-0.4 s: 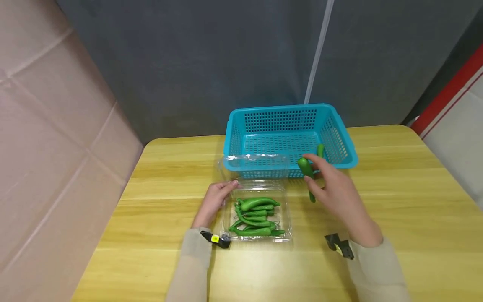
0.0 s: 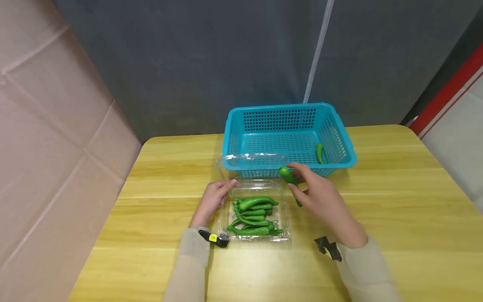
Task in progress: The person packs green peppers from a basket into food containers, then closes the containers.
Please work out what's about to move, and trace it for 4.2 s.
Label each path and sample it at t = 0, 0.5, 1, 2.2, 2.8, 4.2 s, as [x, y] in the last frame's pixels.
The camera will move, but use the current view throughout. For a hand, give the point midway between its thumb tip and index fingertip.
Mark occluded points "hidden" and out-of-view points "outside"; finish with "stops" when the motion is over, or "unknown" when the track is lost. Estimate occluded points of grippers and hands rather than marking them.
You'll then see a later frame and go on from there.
thick dark green pepper: [290, 179] [275, 189] [261, 201] [256, 212] stops
right hand: [288, 177] [273, 191] [262, 203] [258, 213] stops

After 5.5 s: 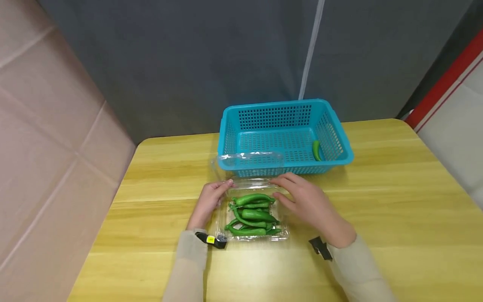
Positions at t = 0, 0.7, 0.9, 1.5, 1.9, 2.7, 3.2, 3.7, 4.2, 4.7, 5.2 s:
light green pepper: [316, 150] [316, 150] [316, 150] [316, 150] [316, 150] [316, 150] hidden hidden hidden hidden [306, 155]
right hand: [272, 190] [300, 171] [303, 168] [307, 159] [308, 150] stops

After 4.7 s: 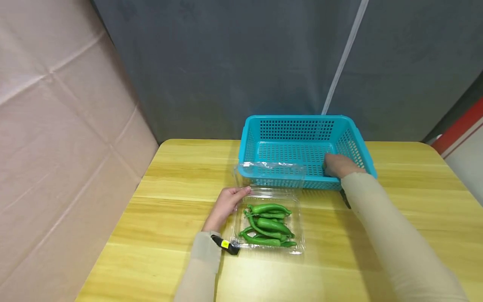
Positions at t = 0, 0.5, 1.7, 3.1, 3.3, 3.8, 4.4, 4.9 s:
light green pepper: hidden [324, 167] [317, 147] [317, 158] [317, 163] [314, 174] [300, 186] [279, 207]
right hand: [330, 168] [330, 172] [316, 147] [316, 154] [317, 159] [314, 171] [297, 185] [273, 206]

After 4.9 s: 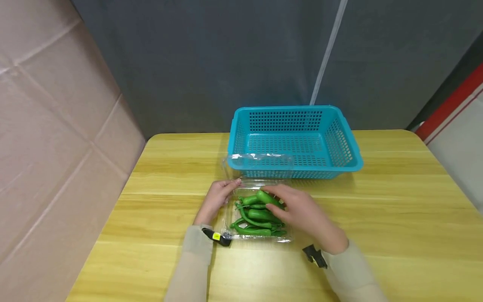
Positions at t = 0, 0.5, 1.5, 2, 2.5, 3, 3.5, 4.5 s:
light green pepper: [269, 200] [257, 218] [252, 225] [257, 224] stops
left hand: [240, 184] [240, 184] [240, 184] [240, 184] [240, 184] [240, 184] [239, 186] [218, 188]
right hand: [264, 199] [253, 221] [250, 226] [257, 210] [289, 179] [295, 167] [288, 177] [285, 208]

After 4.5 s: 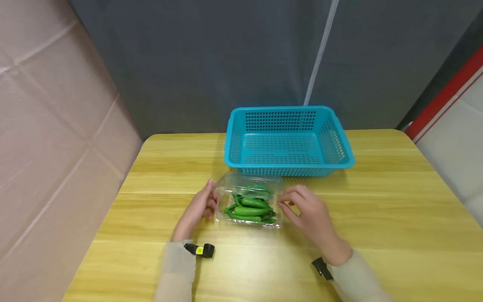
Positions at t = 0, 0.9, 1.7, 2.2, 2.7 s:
left hand: [215, 186] [214, 199] [220, 201] [223, 201] [224, 201]
right hand: [280, 204] [277, 220] [284, 215] [281, 220] [282, 218]

